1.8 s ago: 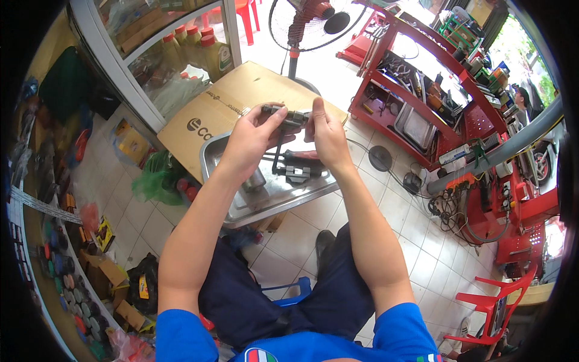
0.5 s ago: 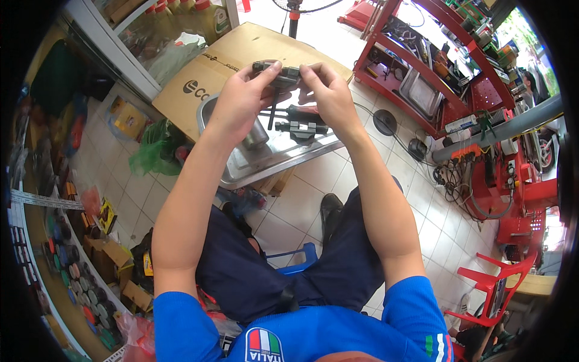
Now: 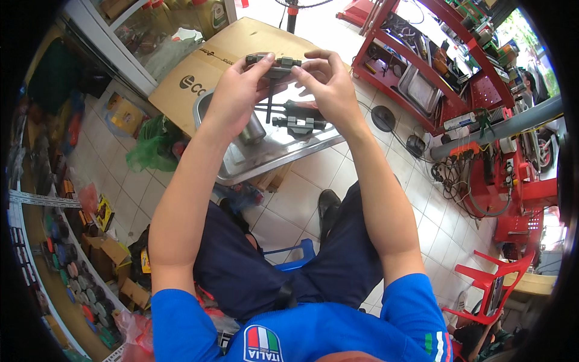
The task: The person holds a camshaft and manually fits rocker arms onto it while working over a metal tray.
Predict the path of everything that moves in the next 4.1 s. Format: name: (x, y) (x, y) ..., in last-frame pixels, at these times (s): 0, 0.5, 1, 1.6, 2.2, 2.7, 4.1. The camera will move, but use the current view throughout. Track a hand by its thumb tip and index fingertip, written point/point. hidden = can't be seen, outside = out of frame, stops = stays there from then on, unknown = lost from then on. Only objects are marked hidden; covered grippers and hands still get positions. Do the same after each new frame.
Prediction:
dark metal camshaft assembly with thin rod: (275, 65) (280, 69) (281, 68) (277, 65) (289, 67) (293, 66) (295, 64)
left hand: (272, 56)/(278, 60) (277, 59)/(282, 61) (276, 57)/(281, 60) (271, 54)/(278, 56) (279, 59)/(285, 58) (268, 48)/(267, 42) (266, 50)/(260, 42)
right hand: (303, 59)/(303, 68) (306, 58)/(305, 69) (307, 60)/(303, 75) (302, 56)/(300, 61) (290, 71)/(290, 72) (292, 69)/(293, 70) (294, 68)/(296, 67)

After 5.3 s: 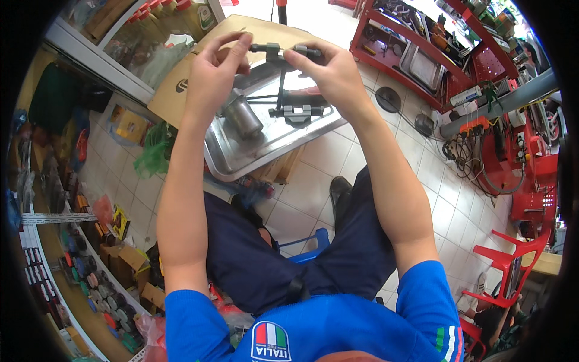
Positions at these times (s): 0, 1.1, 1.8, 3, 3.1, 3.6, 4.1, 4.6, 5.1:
dark metal camshaft assembly with thin rod: (285, 52) (281, 61) (279, 71) stops
left hand: (250, 43)/(243, 34) (256, 62)/(251, 51) (255, 69)/(253, 59) (253, 68)/(252, 61) (254, 71)/(251, 60) (254, 76)/(249, 60) (253, 74)/(251, 63) (256, 75)/(254, 62) (258, 76)/(255, 55)
right hand: (284, 57)/(288, 54) (279, 68)/(284, 59) (276, 80)/(280, 69) stops

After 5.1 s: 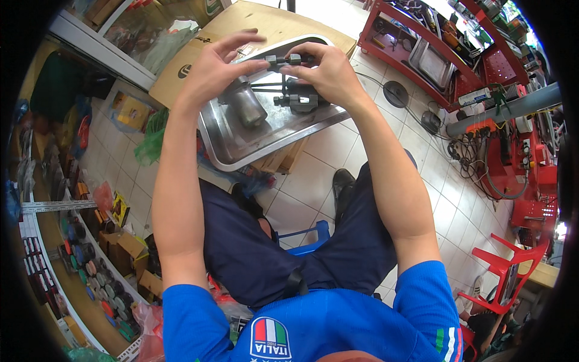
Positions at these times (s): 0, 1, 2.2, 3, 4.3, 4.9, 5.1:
left hand: (264, 63)/(261, 41) (275, 67)/(273, 55) (273, 67)/(270, 56) (272, 68)/(269, 56) (270, 69)/(267, 56) (273, 71)/(273, 58) (273, 71)/(275, 58)
right hand: (283, 70)/(288, 57) (305, 59)/(308, 53) (307, 46)/(305, 56) (304, 54)/(307, 57) (302, 61)/(302, 58) (296, 64)/(300, 56) (288, 74)/(294, 62)

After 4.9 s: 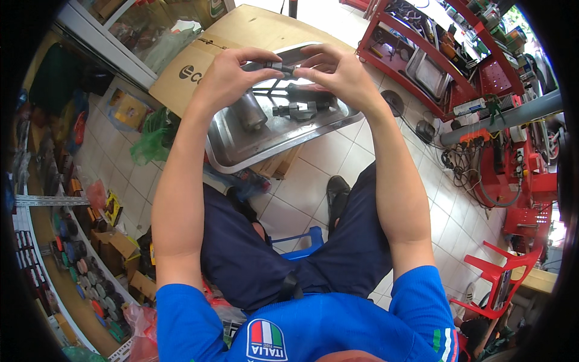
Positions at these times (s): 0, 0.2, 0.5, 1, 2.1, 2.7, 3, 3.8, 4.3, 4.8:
left hand: (275, 76)/(276, 63) (275, 76)/(277, 63) (268, 72)/(270, 59) (263, 71)/(262, 59) (265, 75)/(263, 64) (266, 68)/(263, 58) (266, 68)/(261, 57) (266, 69)/(262, 60) (265, 69)/(262, 59) (265, 62)/(261, 56)
right hand: (299, 70)/(302, 62) (290, 80)/(296, 68) (292, 71)/(294, 66) stops

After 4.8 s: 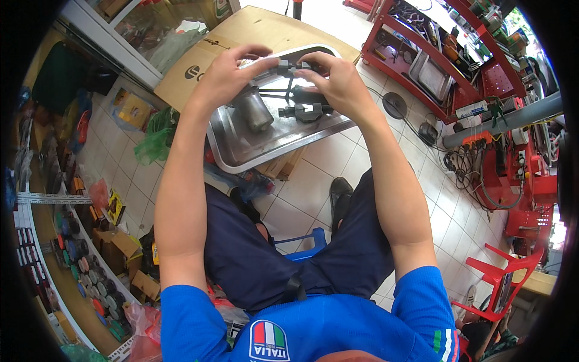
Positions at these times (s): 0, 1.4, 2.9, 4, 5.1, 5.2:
left hand: (271, 64)/(268, 57) (265, 57)/(264, 54) (281, 73)/(277, 59) stops
right hand: (299, 75)/(301, 66) (298, 75)/(301, 65) (301, 74)/(303, 62) (309, 57)/(308, 63) (313, 50)/(313, 61) (308, 53)/(311, 68)

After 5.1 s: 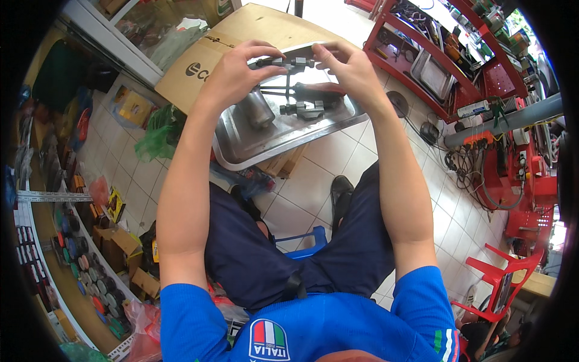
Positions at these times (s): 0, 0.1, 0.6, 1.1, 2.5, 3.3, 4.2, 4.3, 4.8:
left hand: (281, 70)/(277, 58) (280, 70)/(276, 58) (280, 70)/(276, 56) (280, 70)/(276, 57) (281, 69)/(275, 57) (279, 70)/(273, 57) (255, 64)/(252, 57) (255, 58)/(252, 57) (265, 55)/(258, 50)
right hand: (314, 47)/(314, 59) (309, 50)/(312, 65) (306, 59)/(310, 52) (311, 55)/(314, 56) (314, 50)/(316, 56) (306, 58)/(314, 50) (290, 70)/(296, 56) (290, 70)/(296, 57) (295, 68)/(301, 57)

